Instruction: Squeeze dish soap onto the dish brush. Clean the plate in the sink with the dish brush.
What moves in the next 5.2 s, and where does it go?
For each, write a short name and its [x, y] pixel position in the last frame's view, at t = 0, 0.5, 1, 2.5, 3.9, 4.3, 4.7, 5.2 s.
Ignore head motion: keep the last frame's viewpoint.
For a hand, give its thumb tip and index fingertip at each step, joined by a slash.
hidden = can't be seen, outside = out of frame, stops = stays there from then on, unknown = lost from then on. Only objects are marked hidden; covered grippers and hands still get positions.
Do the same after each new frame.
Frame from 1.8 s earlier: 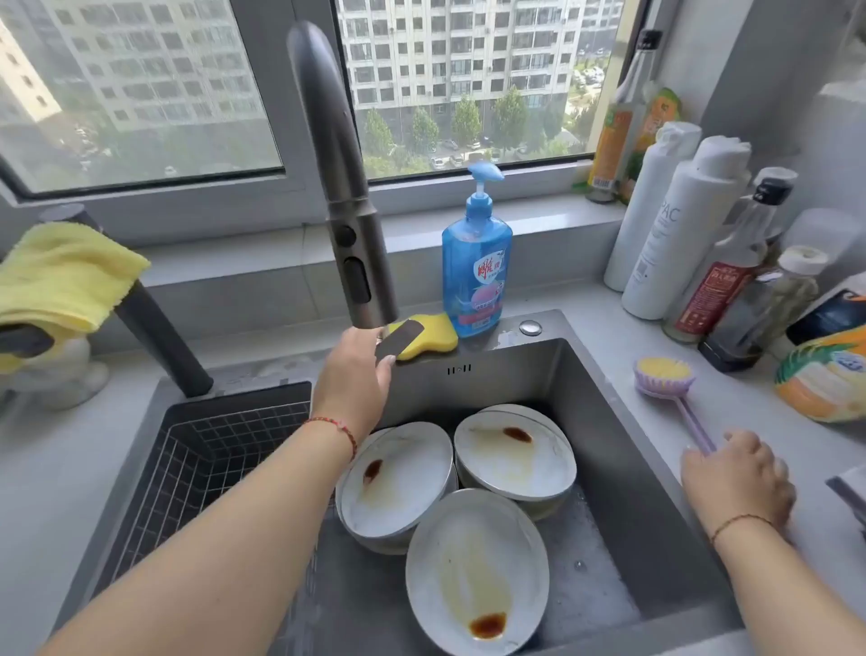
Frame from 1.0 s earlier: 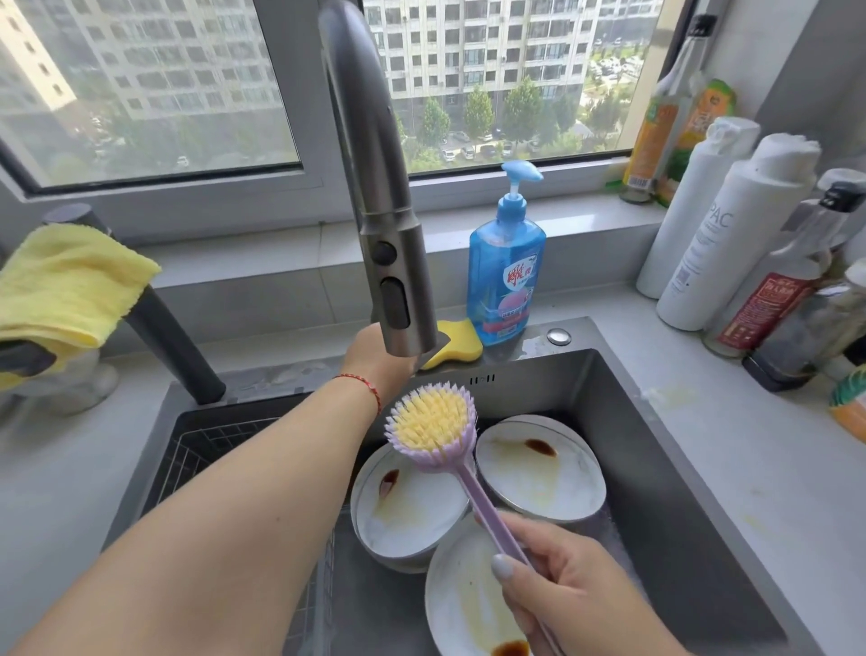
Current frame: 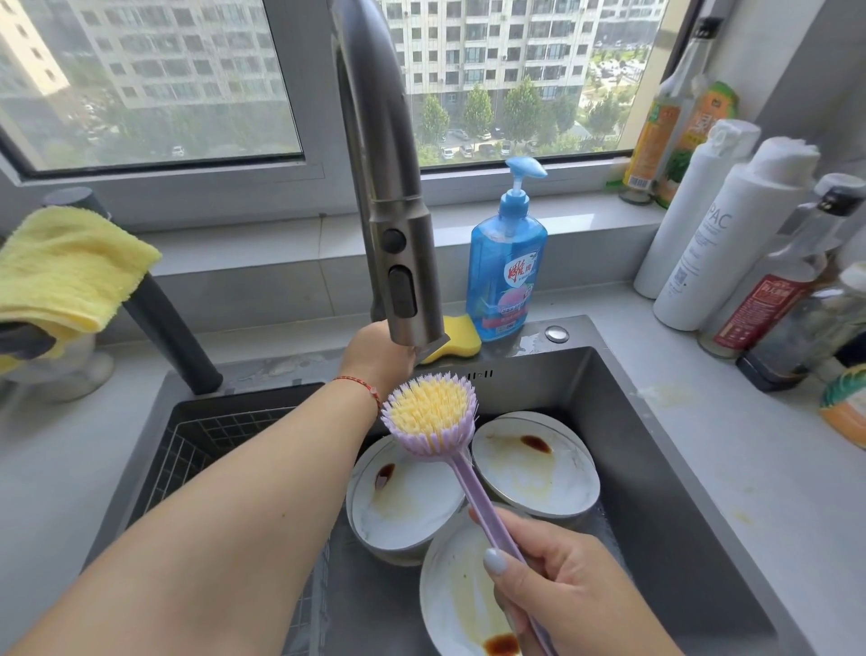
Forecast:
purple dish brush: [463, 471] [463, 467] [454, 460] [560, 256] [579, 297] [614, 419] [638, 513] [636, 525]
metal faucet lever: [434, 345] [435, 346] [436, 346] [417, 347] stops
left hand: [410, 340]/[405, 341] [405, 343]/[403, 347] [406, 351]/[405, 351] [494, 202]/[538, 148] [465, 190]/[522, 129] [436, 408]/[442, 406] unknown
right hand: [477, 552]/[459, 504] [476, 547]/[453, 506] [460, 528]/[441, 498] [563, 279]/[552, 258] [583, 325]/[561, 300] [630, 444]/[590, 420] [684, 572]/[611, 513] [651, 562]/[620, 534]

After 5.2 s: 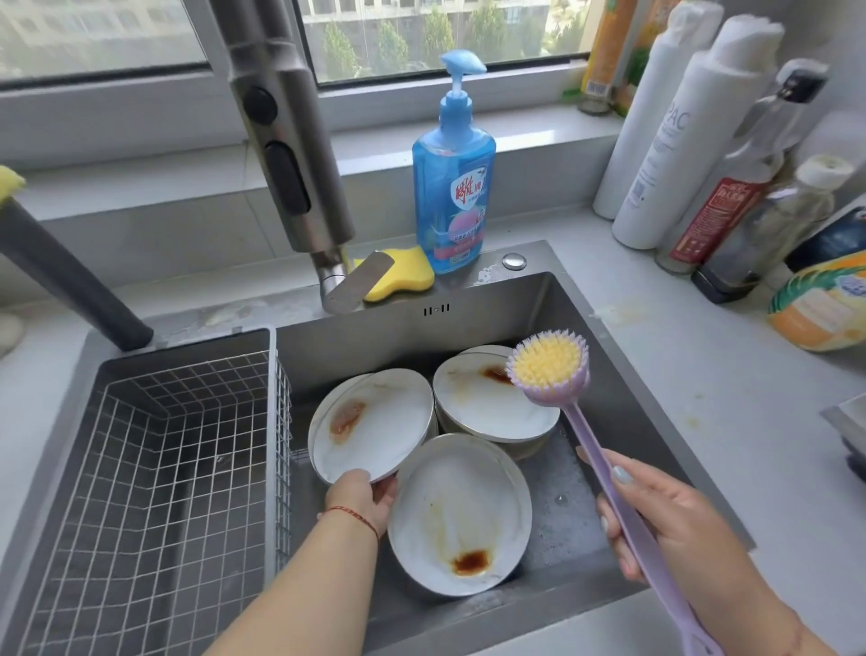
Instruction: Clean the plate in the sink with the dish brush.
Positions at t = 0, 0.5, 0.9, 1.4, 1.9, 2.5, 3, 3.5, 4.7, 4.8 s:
purple dish brush: [585, 436] [495, 449] [457, 523] [481, 511] [481, 441] [421, 436] [409, 532] [470, 517] [468, 473] [444, 529]
white gold-rimmed plate: [372, 425] [386, 414] [400, 449] [401, 454] [407, 456] [404, 473] [399, 455] [390, 448] [384, 447] [378, 446]
left hand: [367, 475]/[358, 466] [372, 487]/[366, 450] [323, 460]/[351, 449] [320, 454]/[352, 443] [319, 453]/[356, 440] [319, 456]/[362, 443] [308, 450]/[349, 439] [297, 444]/[338, 430] [285, 443]/[330, 431] [278, 446]/[328, 431]
right hand: [597, 468]/[569, 446] [524, 496]/[487, 454] [469, 526]/[439, 507] [494, 504]/[475, 522] [500, 448]/[463, 416] [439, 445]/[409, 411] [431, 530]/[409, 554] [484, 523]/[472, 521] [486, 482]/[459, 459] [463, 526]/[430, 525]

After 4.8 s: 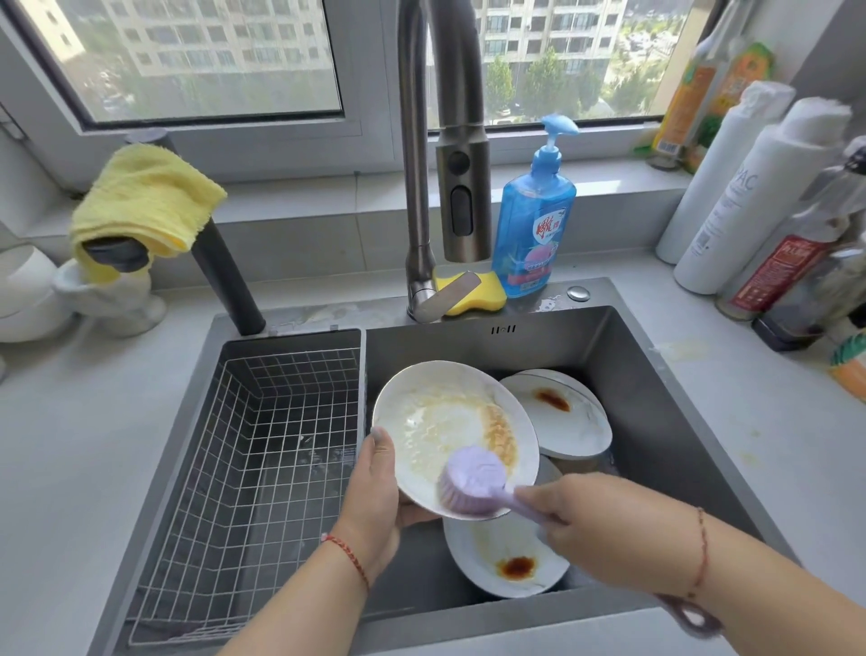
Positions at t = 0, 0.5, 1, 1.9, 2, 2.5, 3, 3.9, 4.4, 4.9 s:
purple dish brush: [521, 506] [510, 407] [468, 466] [543, 480] [561, 444] [569, 427] [575, 437] [478, 463] [466, 463] [557, 445]
white gold-rimmed plate: [455, 437] [470, 452] [477, 456] [452, 437] [459, 441] [471, 450] [474, 458] [458, 473] [453, 470] [434, 431]
left hand: [382, 421]/[414, 419] [394, 431]/[433, 423] [402, 443]/[433, 440] [383, 430]/[406, 421] [387, 431]/[411, 424] [387, 442]/[427, 452] [514, 561]/[497, 495] [457, 471]/[440, 437] [458, 467]/[434, 442] [425, 448]/[404, 411]
right hand: [540, 504]/[506, 503] [543, 441]/[506, 372] [482, 480]/[447, 453] [583, 491]/[518, 447] [587, 463]/[542, 416] [543, 470]/[552, 469] [546, 475]/[553, 477] [499, 498]/[470, 447] [484, 491]/[444, 444] [533, 452]/[546, 483]

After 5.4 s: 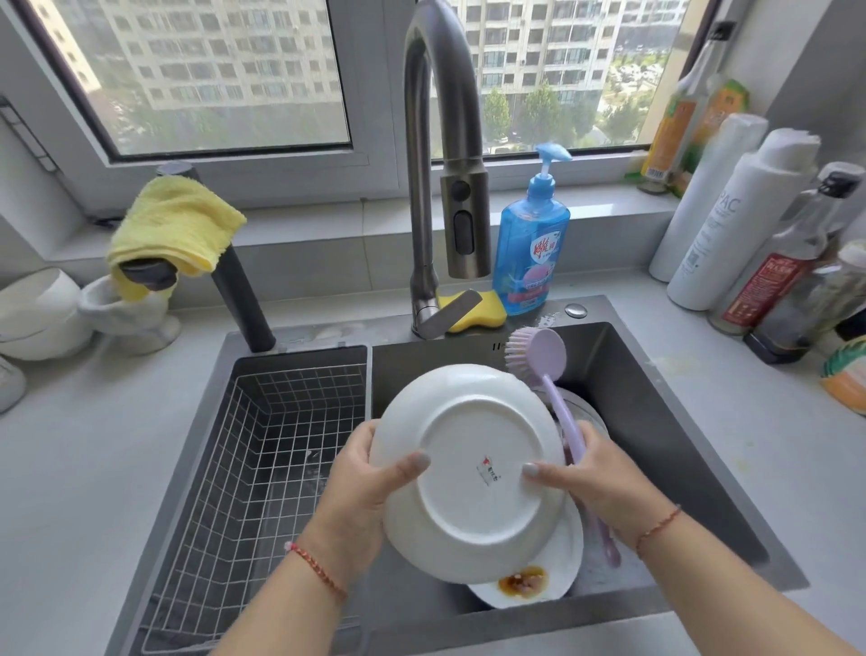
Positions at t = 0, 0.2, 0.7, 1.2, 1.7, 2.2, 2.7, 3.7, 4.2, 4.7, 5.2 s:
purple dish brush: [560, 406] [546, 382] [565, 423] [532, 409] [470, 443] [552, 445] [553, 380] [548, 433] [471, 431] [456, 443] [548, 435]
white gold-rimmed plate: [468, 472] [476, 480] [436, 437] [445, 443] [449, 462] [428, 426] [464, 458] [418, 435] [431, 457] [436, 469] [398, 453]
left hand: [442, 469]/[415, 425] [456, 489]/[440, 428] [436, 456]/[403, 417] [445, 457]/[413, 426] [443, 463]/[423, 434] [420, 435]/[390, 404] [440, 473]/[409, 426] [419, 455]/[381, 411] [432, 468]/[398, 435] [439, 484]/[405, 446] [383, 460]/[360, 420]
right hand: [517, 474]/[541, 442] [524, 481]/[535, 417] [568, 446]/[551, 413] [542, 445]/[508, 396] [489, 479]/[449, 417] [505, 451]/[523, 471] [513, 460]/[545, 412] [563, 447]/[536, 440] [481, 472]/[443, 417] [470, 473]/[422, 431] [563, 456]/[526, 427]

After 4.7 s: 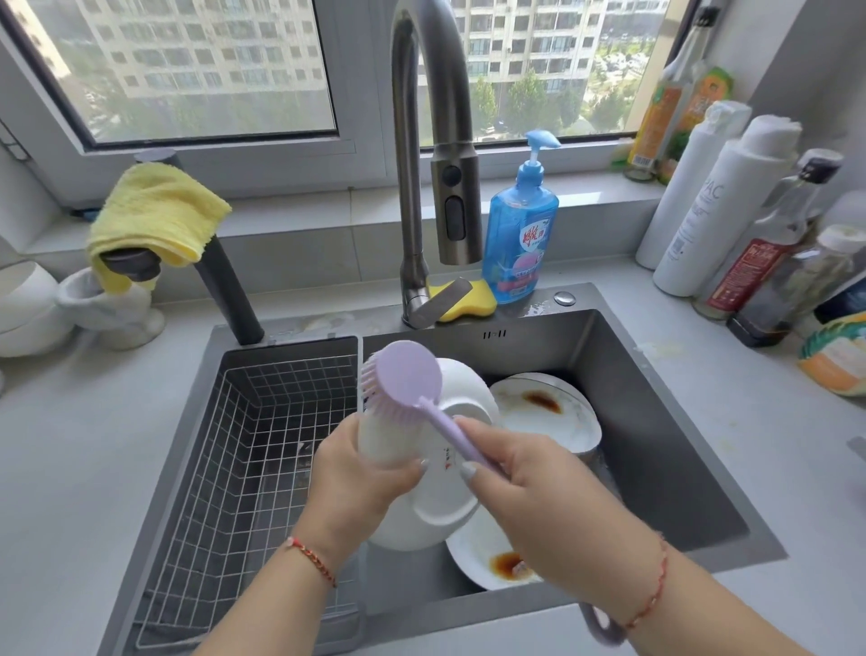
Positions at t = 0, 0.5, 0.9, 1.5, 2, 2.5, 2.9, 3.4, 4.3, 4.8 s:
purple dish brush: [451, 429] [540, 419] [496, 467] [474, 442] [461, 416] [465, 488] [487, 378] [449, 491] hidden hidden
white gold-rimmed plate: [430, 456] [392, 441] [370, 416] [401, 436] [406, 442] [368, 423] [392, 438] [356, 415] [317, 305] [335, 304]
left hand: [433, 470]/[398, 434] [377, 449]/[352, 410] [341, 411]/[327, 387] [397, 434]/[373, 403] [402, 439]/[383, 407] [364, 424]/[335, 395] [365, 431]/[362, 402] [324, 404]/[325, 398] [331, 361]/[322, 344] [326, 374]/[336, 353]
right hand: [465, 457]/[417, 417] [555, 440]/[519, 411] [517, 508]/[489, 441] [495, 477]/[466, 411] [480, 444]/[449, 384] [491, 526]/[455, 462] [498, 401]/[479, 363] [467, 533]/[435, 463] unknown

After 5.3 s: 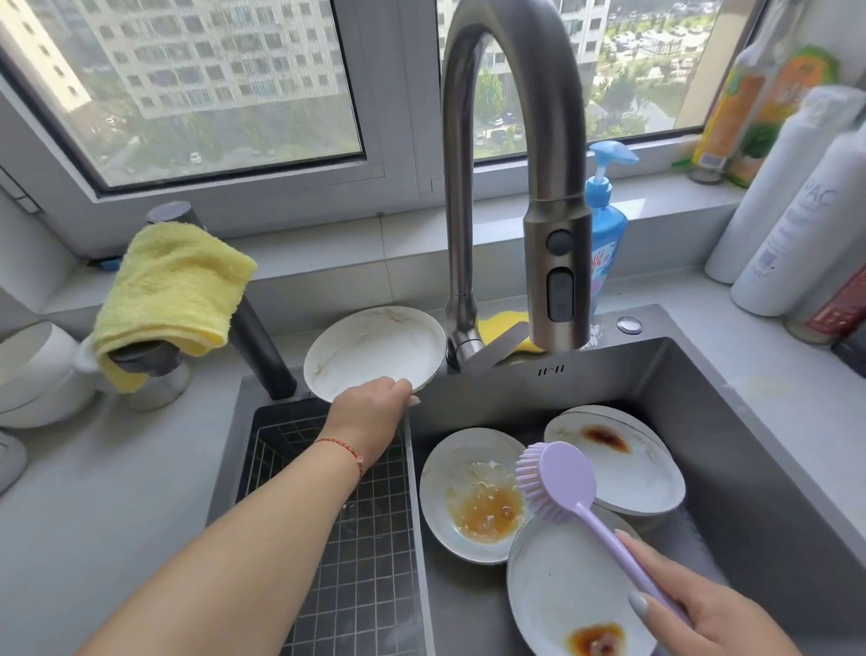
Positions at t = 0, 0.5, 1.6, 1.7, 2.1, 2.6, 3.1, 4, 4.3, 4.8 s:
purple dish brush: hidden [671, 528] hidden hidden [790, 530] [687, 548] [600, 627] [614, 515] [612, 634] [573, 552]
white gold-rimmed plate: [618, 461] [618, 461] [617, 459] [617, 459] [614, 440] [548, 509] [542, 542] [550, 545] [548, 541] [577, 558]
left hand: [404, 410]/[390, 409] [459, 413]/[448, 416] [570, 480]/[569, 487] [571, 475]/[566, 482] [581, 491]/[586, 477] [492, 544]/[490, 508] [454, 519]/[483, 511] [461, 519]/[484, 501] [456, 504]/[480, 490] [485, 529]/[514, 509]

